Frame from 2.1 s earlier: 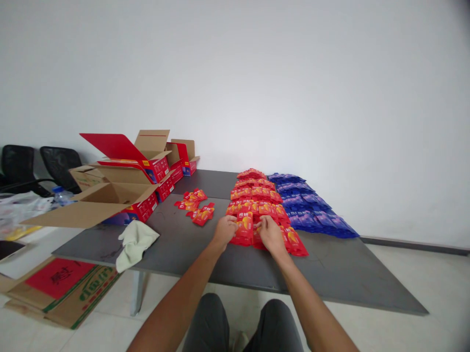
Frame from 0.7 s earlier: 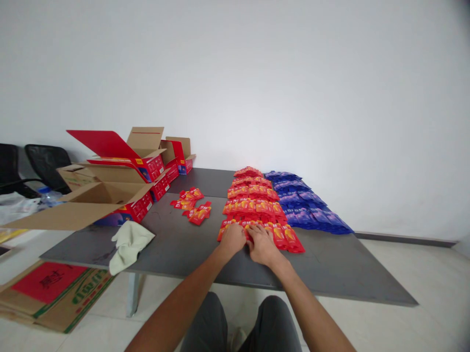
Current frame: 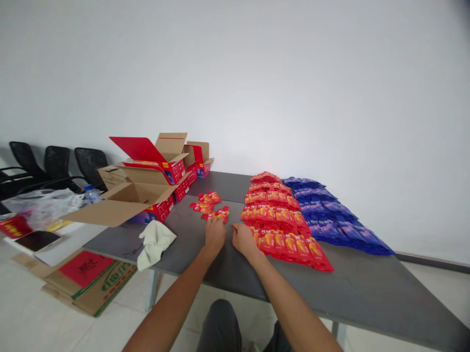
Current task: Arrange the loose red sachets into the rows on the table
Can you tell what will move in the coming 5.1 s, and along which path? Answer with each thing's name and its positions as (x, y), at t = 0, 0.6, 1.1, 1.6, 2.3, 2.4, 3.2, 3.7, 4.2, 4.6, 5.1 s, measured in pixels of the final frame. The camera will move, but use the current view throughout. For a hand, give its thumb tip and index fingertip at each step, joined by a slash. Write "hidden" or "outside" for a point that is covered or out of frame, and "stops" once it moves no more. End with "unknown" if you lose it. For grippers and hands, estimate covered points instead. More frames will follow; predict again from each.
red sachet: (221, 215) (219, 216) (230, 216) (233, 225) (242, 246) (242, 247) (250, 235) (257, 242) (255, 240) hidden hidden
left hand: (222, 224)/(225, 221) (215, 227)/(214, 220) (233, 229)/(231, 225) (236, 223)/(236, 224) (244, 225)/(239, 230) (244, 225)/(241, 229) (250, 229)/(247, 224) (252, 233)/(251, 231) (249, 232)/(252, 231) (225, 227)/(230, 222) (211, 225)/(213, 219)
right hand: (236, 229)/(231, 231) (226, 227)/(225, 224) (234, 225)/(235, 231) (240, 232)/(242, 238) (245, 233)/(249, 243) (246, 234)/(249, 245) (268, 229)/(264, 224) (258, 250)/(257, 235) (253, 247)/(254, 233) (236, 226)/(232, 226) (219, 217)/(219, 212)

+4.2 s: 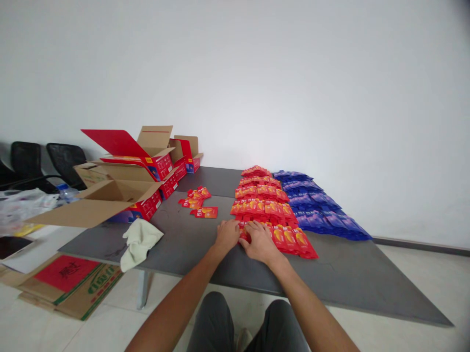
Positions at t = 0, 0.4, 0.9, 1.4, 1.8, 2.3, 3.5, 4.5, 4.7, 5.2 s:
red sachet: (205, 212) (205, 212) (200, 211) (206, 211) (216, 216) (232, 233) (242, 248) (247, 243) (246, 242) (255, 235)
left hand: (237, 226)/(241, 225) (214, 222)/(218, 217) (199, 221)/(202, 215) (203, 222)/(205, 217) (211, 213)/(210, 212) (233, 218)/(232, 216) (241, 225)/(240, 226) (248, 236)/(247, 236) (248, 234)/(247, 233) (258, 241)/(254, 235)
right hand: (241, 240)/(243, 227) (225, 220)/(221, 221) (208, 213)/(208, 207) (209, 217)/(209, 214) (218, 218)/(218, 218) (235, 219)/(238, 228) (245, 226)/(244, 231) (254, 222)/(253, 226) (254, 225)/(254, 232) (262, 229)/(262, 232)

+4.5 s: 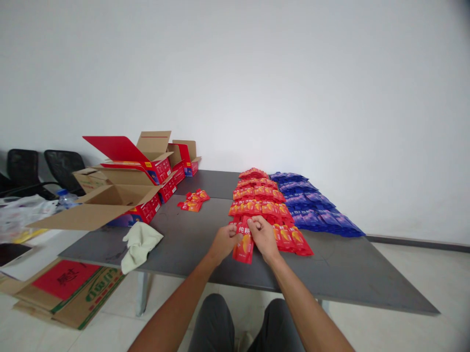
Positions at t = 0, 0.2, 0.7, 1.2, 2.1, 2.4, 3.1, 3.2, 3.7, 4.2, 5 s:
red sachet: (244, 242) (243, 240) (252, 234) (270, 233) (285, 237) (280, 234) hidden hidden hidden hidden hidden
red sachet: (190, 206) (190, 206) (190, 206) (190, 206) (190, 206) (190, 206) (190, 206) (190, 206) (188, 204) (190, 206) (208, 215)
left hand: (245, 235)/(244, 235) (245, 233)/(244, 232) (254, 239)/(251, 234) (271, 234)/(266, 224) (284, 241)/(283, 242) (274, 236)/(276, 230) (218, 221)/(219, 216) (207, 220)/(209, 214) (189, 213)/(190, 206) (191, 216)/(194, 210) (200, 223)/(202, 222)
right hand: (250, 221)/(249, 225) (250, 224)/(250, 230) (258, 228)/(258, 231) (278, 234)/(277, 228) (293, 240)/(288, 236) (288, 236)/(283, 231) (229, 219)/(227, 215) (217, 217)/(216, 215) (195, 207)/(194, 201) (195, 209)/(195, 209) (206, 218)/(208, 215)

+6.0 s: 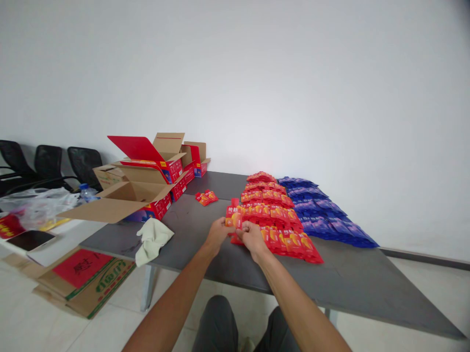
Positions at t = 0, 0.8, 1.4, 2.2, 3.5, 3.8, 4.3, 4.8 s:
red sachet: (234, 218) (241, 242) (241, 234) (236, 224) (238, 248) (238, 249) (242, 238) (249, 230)
left hand: (236, 229)/(234, 223) (243, 221)/(241, 226) (238, 221)/(235, 222) (230, 215)/(232, 222) (240, 227)/(238, 232) (240, 227)/(239, 233) (233, 223)/(231, 238) (250, 230)/(248, 236)
right hand: (236, 231)/(238, 231) (244, 229)/(249, 236) (246, 226)/(246, 224) (247, 230)/(241, 229) (245, 226)/(246, 224) (247, 227)/(247, 228) (255, 232)/(251, 233) (257, 248)/(258, 231)

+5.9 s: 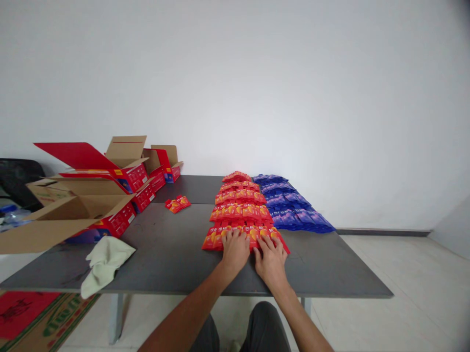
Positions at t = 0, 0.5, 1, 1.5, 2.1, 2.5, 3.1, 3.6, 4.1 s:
red sachet: (173, 206) (173, 206) (173, 206) (169, 204) (177, 209) (180, 219) (187, 226) (188, 228) (200, 230)
left hand: (247, 239)/(247, 237) (224, 233)/(226, 227) (178, 224)/(181, 219) (170, 219)/(171, 207) (172, 225)/(177, 216) (174, 226)/(177, 228) (178, 235)/(179, 234) (178, 238)/(177, 233) (200, 245)/(198, 247)
right hand: (259, 249)/(258, 240) (233, 238)/(231, 230) (186, 222)/(185, 219) (176, 218)/(172, 206) (178, 224)/(176, 214) (181, 238)/(179, 226) (185, 261)/(182, 241) (191, 241)/(192, 237) (200, 242)/(204, 246)

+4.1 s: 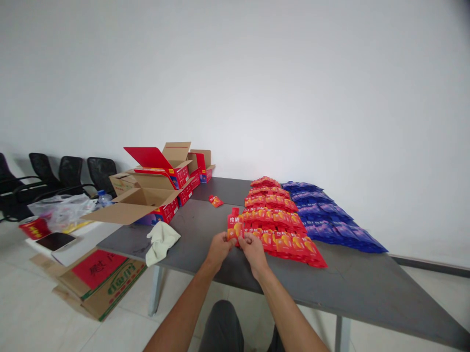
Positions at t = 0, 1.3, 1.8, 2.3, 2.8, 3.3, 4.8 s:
red sachet: (235, 227) (236, 237) (228, 233) (227, 240) (228, 245) (228, 242) (235, 234)
left hand: (237, 239)/(235, 241) (228, 238)/(231, 230) (224, 236)/(229, 232) (225, 237)/(231, 234) (226, 232)/(229, 238) (225, 227)/(226, 236) (230, 236)/(227, 231)
right hand: (239, 237)/(240, 241) (243, 231)/(239, 231) (234, 239)/(230, 235) (232, 236)/(229, 241) (233, 235)/(228, 236) (231, 235)/(233, 239) (245, 226)/(246, 231)

